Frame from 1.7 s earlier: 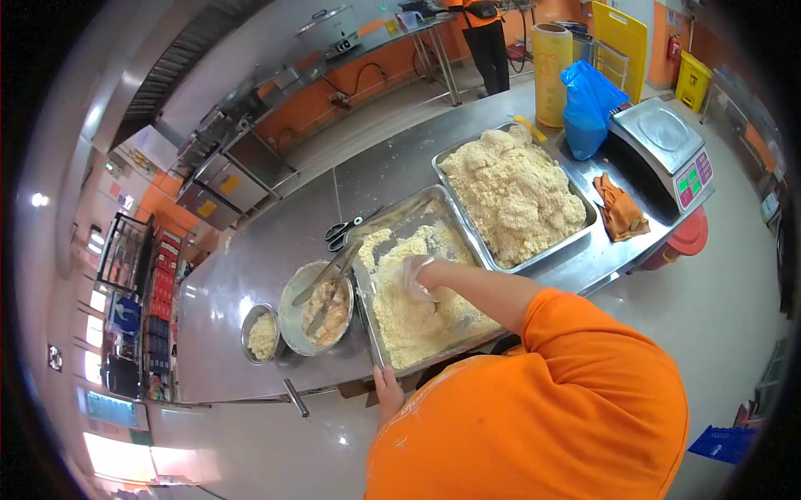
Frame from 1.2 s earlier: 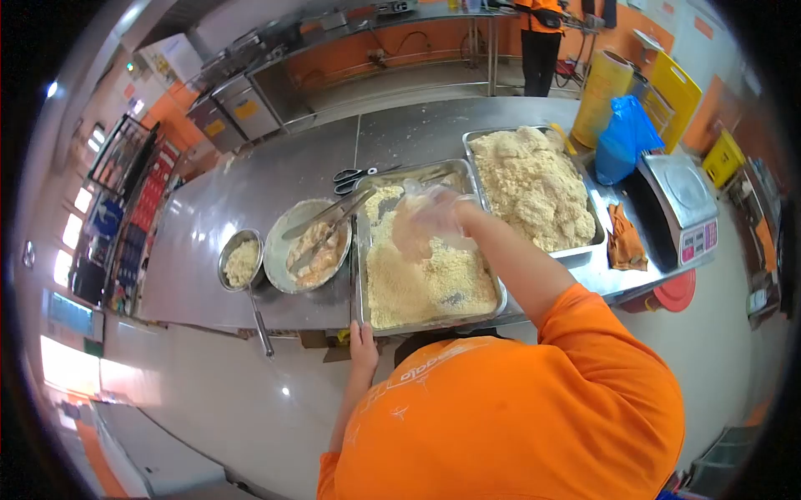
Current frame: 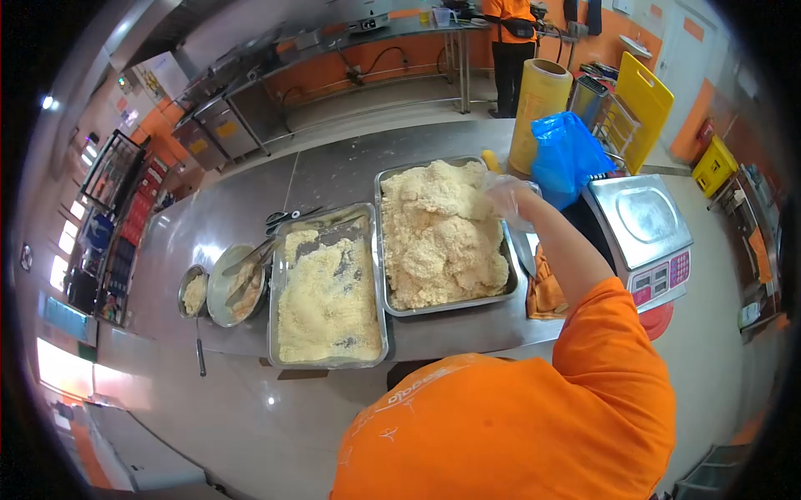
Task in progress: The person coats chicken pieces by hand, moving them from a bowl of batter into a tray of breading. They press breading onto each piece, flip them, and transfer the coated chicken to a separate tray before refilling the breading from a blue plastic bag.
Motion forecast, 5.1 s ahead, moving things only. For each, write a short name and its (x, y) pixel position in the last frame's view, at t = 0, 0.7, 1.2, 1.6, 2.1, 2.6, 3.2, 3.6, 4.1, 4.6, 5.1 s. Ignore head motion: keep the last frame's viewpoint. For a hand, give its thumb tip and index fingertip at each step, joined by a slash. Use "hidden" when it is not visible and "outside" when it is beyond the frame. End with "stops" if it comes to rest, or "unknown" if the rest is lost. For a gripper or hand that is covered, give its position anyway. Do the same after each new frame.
metal tongs: (252, 264) (252, 264) (252, 264) (252, 264) (252, 264) (252, 264) (240, 278) (240, 302) (235, 286) (232, 294) (254, 292)
battered chicken fillet: hidden hidden hidden hidden hidden hidden hidden hidden hidden (202, 309) (229, 292)
left hand: (363, 403)/(360, 413) (379, 412)/(376, 421) (391, 440)/(388, 447) (380, 431)/(379, 433) (337, 446)/(338, 449) (299, 436)/(300, 437) (305, 449)/(309, 453) (294, 432)/(297, 434) (231, 321)/(230, 320) stops
right hand: (497, 197)/(496, 196) (495, 194)/(491, 188) (488, 201)/(487, 197) (477, 199)/(478, 182) (306, 346)/(293, 326) (283, 332)/(280, 309) (228, 273)/(230, 247) (224, 301)/(222, 279) (208, 285)/(231, 280) (210, 293)/(215, 280) (248, 293)/(257, 287)

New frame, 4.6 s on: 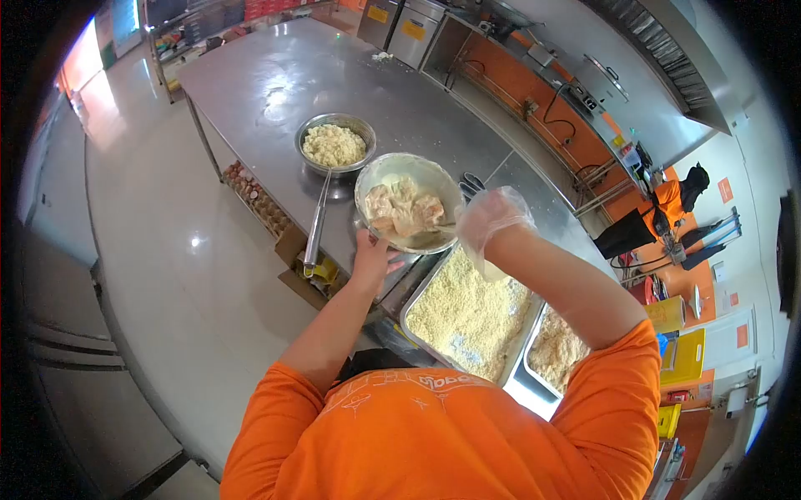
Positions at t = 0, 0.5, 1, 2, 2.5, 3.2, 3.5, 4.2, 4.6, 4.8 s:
metal tongs: (442, 227) (423, 230) (461, 212) (439, 237) (491, 217) (456, 240) (456, 200) (445, 235) (485, 233) (506, 236)
battered chicken fillet: (419, 215) (423, 212) (427, 193) (405, 230) (444, 196) (415, 229) (420, 206) (406, 227) (437, 202) (455, 194)
left hand: (387, 235)/(381, 232) (376, 232)/(369, 227) (378, 232)/(369, 228) (375, 233)/(371, 230) (375, 233)/(370, 230) (376, 234)/(371, 232) (376, 233)/(371, 231) (375, 232)/(371, 229) (356, 304)/(360, 307) (327, 348)/(328, 350)
right hand: (475, 230)/(485, 221) (458, 246)/(461, 246) (500, 247)/(498, 250) (484, 246)/(484, 243) (544, 243)/(536, 235) (477, 237)/(493, 239) (487, 203)/(494, 201) (491, 236)/(495, 232) (524, 275)/(521, 270) (543, 275)/(541, 269)

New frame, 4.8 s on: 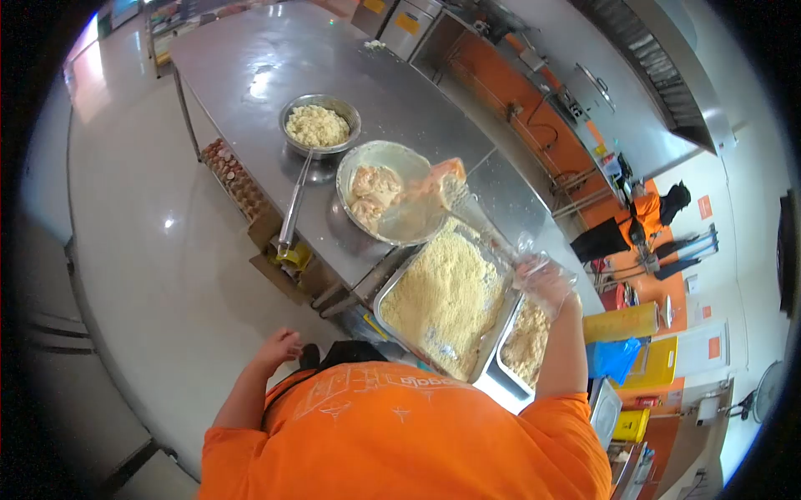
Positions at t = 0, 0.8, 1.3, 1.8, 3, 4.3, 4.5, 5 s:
metal tongs: (486, 230) (489, 309) (481, 303) (422, 196) (443, 198) stops
battered chicken fillet: (438, 184) (461, 277) (457, 299) (457, 299) (457, 299) (445, 323) (460, 311) (456, 316)
left hand: (297, 335)/(299, 338) (271, 350)/(265, 345) (256, 354)/(249, 349) (253, 361)/(247, 360) (261, 355)/(253, 352) (258, 355)/(252, 355) (254, 366)/(247, 365) (252, 367)/(246, 364)
right hand: (522, 270)/(520, 264) (533, 347)/(540, 333) (531, 338)/(537, 314) (478, 197)/(488, 194) (469, 286)/(472, 274) (438, 324)/(435, 303) (486, 300)/(473, 282) (459, 331)/(458, 327)

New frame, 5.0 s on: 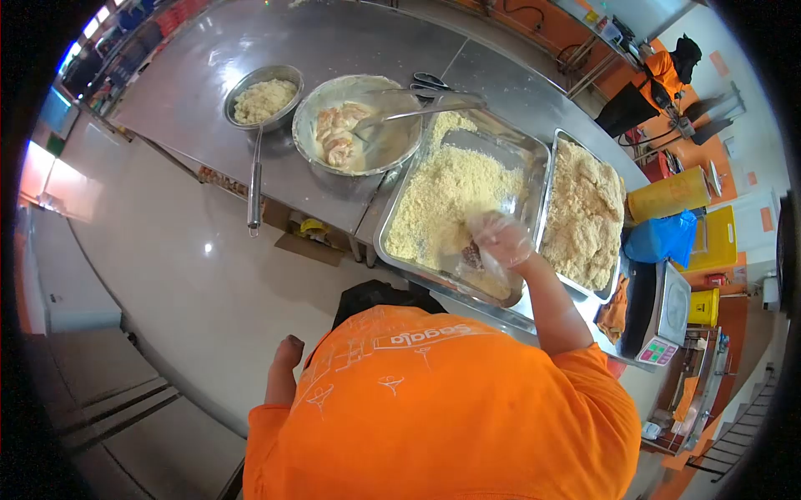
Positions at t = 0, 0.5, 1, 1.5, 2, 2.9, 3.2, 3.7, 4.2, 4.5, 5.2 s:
battered chicken fillet: (471, 227) (456, 214) (469, 204) (481, 195) (491, 188) (479, 204) (486, 210) (469, 209) (478, 213) (474, 220) (478, 211)
right hand: (483, 243)/(481, 239) (454, 221)/(440, 199) (420, 199)/(412, 183) (447, 230)/(438, 221) (500, 154)/(499, 160) (488, 185)/(480, 175) (483, 194)/(475, 176) (462, 194)/(464, 169) (502, 197)/(503, 179) (496, 232)/(495, 230) (479, 183)/(467, 184)

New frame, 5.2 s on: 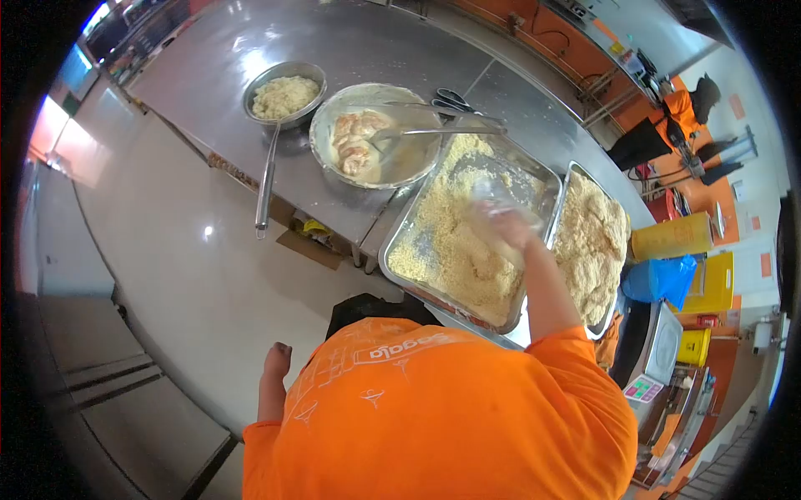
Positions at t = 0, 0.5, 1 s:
right hand: (490, 209)/(477, 208) (478, 150)/(478, 147) (423, 247)/(422, 239)

